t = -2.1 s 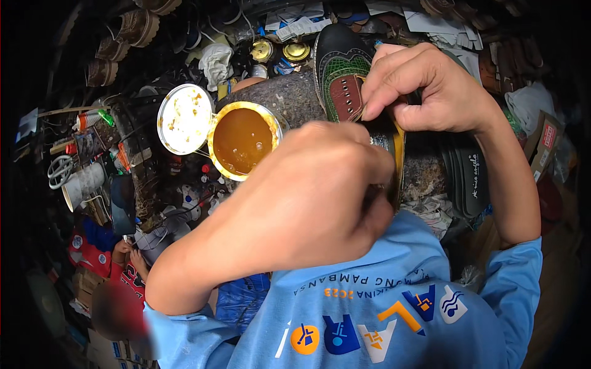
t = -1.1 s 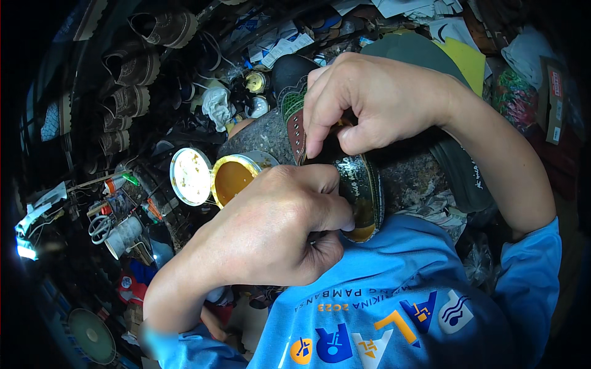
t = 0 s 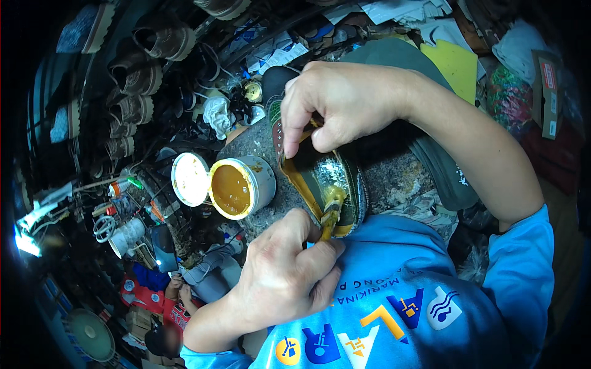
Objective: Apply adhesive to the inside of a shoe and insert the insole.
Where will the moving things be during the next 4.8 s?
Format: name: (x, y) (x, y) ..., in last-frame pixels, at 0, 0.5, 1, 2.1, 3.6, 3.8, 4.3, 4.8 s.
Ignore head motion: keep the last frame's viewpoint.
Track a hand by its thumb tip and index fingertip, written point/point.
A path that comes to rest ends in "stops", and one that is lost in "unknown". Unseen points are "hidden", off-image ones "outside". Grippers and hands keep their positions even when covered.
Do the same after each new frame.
green, brown and black brogue shoe: (314, 155) (295, 151) (300, 152) (306, 157) (299, 156) (299, 152) (306, 151) (322, 166)
yellow-handled glue brush: (330, 220) (342, 186) (335, 177) (323, 206) (316, 173) (337, 196) (319, 199) (298, 164)
left hand: (329, 269)/(333, 249) (331, 234)/(339, 221) (321, 216)/(328, 206) (322, 220)/(321, 218) (309, 188)/(304, 192) (323, 208)/(317, 210) (294, 213)/(313, 200) (277, 198)/(303, 185)
right hand: (319, 143)/(286, 150) (336, 137)/(303, 147) (335, 135)/(303, 145) (325, 142)/(297, 150) (328, 139)/(296, 147) (336, 139)/(303, 147) (327, 139)/(300, 142) (319, 145)/(291, 147)

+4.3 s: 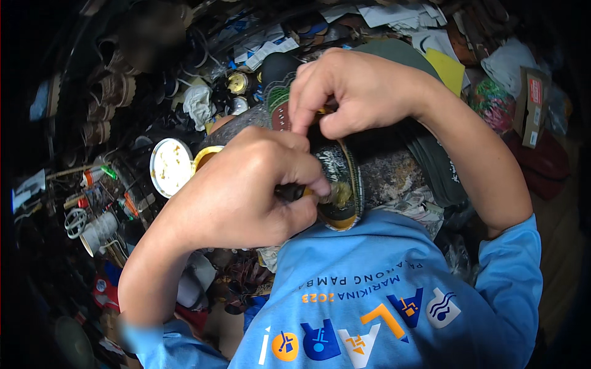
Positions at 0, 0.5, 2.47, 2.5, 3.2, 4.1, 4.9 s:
green, brown and black brogue shoe: (314, 138) (322, 156) hidden hidden hidden hidden hidden
green, brown and black brogue shoe: hidden hidden hidden hidden hidden (304, 156) (311, 145)
yellow-handled glue brush: (316, 192) (295, 154) (219, 171) (219, 171) (219, 171) (210, 171) (203, 177)
left hand: (297, 205)/(318, 190) (278, 188)/(309, 174) (55, 124)/(35, 126) unknown
right hand: (331, 130)/(301, 130) (322, 134)/(291, 135) (266, 106)/(270, 87) (267, 112)/(268, 92) (309, 137)/(306, 127) (324, 130)/(326, 128) (326, 122)/(309, 123)

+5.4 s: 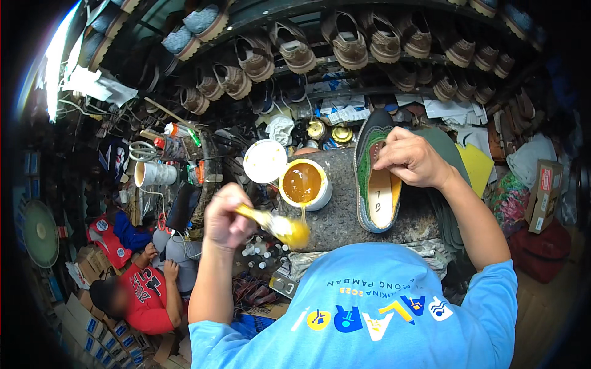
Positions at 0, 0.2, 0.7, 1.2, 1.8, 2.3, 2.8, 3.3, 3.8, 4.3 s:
green, brown and black brogue shoe: (379, 173) (379, 174) (382, 179) (387, 171) (389, 167) (387, 168) (386, 167) (375, 163) (390, 161) (407, 174)
yellow-handled glue brush: (270, 222) (191, 154) (162, 183) (369, 222) (371, 186) (375, 187) (379, 186) (374, 187) (370, 187) (365, 188)
left hand: (232, 198)/(240, 203) (133, 166)/(150, 158) (122, 240)/(113, 217) (366, 236)/(371, 223) (379, 189)/(378, 184) (380, 191)/(377, 191) (378, 179)/(375, 180) (377, 210)/(378, 209) (365, 214)/(381, 213) (365, 212)/(371, 206)
right hand: (392, 169)/(379, 167) (397, 171)/(382, 170) (400, 168)/(386, 170) (387, 165)/(376, 165) (380, 165)/(370, 166) (384, 168)/(375, 168) (390, 168)/(378, 171) (394, 170)/(383, 170) (390, 168)/(374, 168) (384, 168)/(369, 167)

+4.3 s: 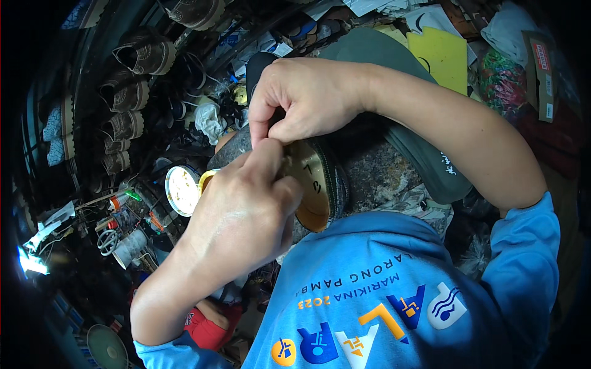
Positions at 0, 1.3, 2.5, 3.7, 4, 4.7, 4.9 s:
green, brown and black brogue shoe: (300, 152) (307, 123) (290, 138) (292, 142) (290, 137) stops
yellow-handled glue brush: (284, 166) hidden (285, 139) (276, 156) (278, 153) (282, 147) (289, 147)
left hand: (284, 217)/(286, 206) (286, 168)/(287, 162) (285, 191)/(275, 186) (284, 217)/(272, 220) (288, 175)/(284, 167) (281, 196)/(277, 183) (286, 201)/(281, 193)
right hand: (279, 142)/(262, 150) (291, 112)/(280, 113) (263, 129)/(253, 128) (261, 133)/(253, 133) (263, 134)/(254, 135) (265, 131)/(256, 131) (268, 135)/(260, 136)

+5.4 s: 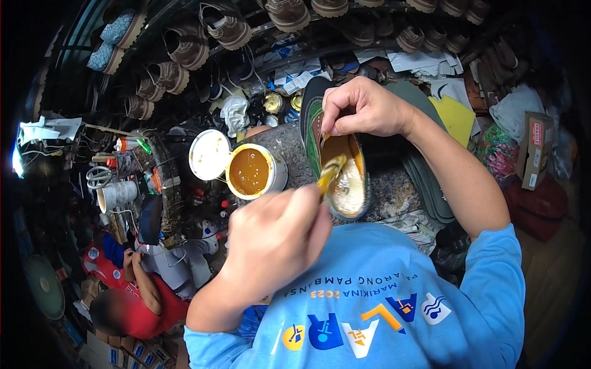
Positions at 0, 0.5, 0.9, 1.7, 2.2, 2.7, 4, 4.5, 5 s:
green, brown and black brogue shoe: (333, 148) (342, 149) (342, 149) (342, 149) (370, 185) (364, 181) (339, 157) (331, 137) (325, 137)
yellow-handled glue brush: (325, 181) (216, 171) (228, 165) stops
dark green insole with white logo: (427, 152) (427, 152) (427, 152) (330, 117) (294, 113) (308, 129) (330, 136) (331, 154) (337, 179)
left hand: (323, 205)/(318, 194) (193, 198)/(201, 195) (179, 198)/(178, 197) (288, 178)/(316, 123) (315, 183)/(311, 172) (332, 194)/(333, 184) (326, 178)/(324, 169) (328, 167)/(343, 127) (326, 177)/(338, 166)
right hand: (333, 133)/(325, 132) (382, 148)/(365, 132) (425, 197)/(454, 159) (379, 227)/(441, 157) (360, 231)/(376, 204) (361, 234)/(378, 208) (341, 222)/(343, 218) (332, 216)/(333, 210) (331, 216)/(331, 208)

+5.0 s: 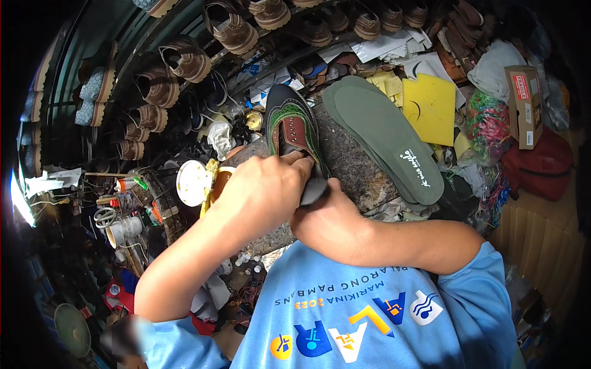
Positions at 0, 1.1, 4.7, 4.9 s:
dark green insole with white logo: (312, 183) (295, 158) hidden (299, 167)
left hand: (289, 184)/(299, 171) (349, 157)/(319, 190) (296, 180)/(294, 178) (263, 158)/(284, 150)
right hand: (309, 220)/(308, 212) (298, 222)/(289, 208) (300, 215)/(297, 208) (303, 214)/(303, 207)

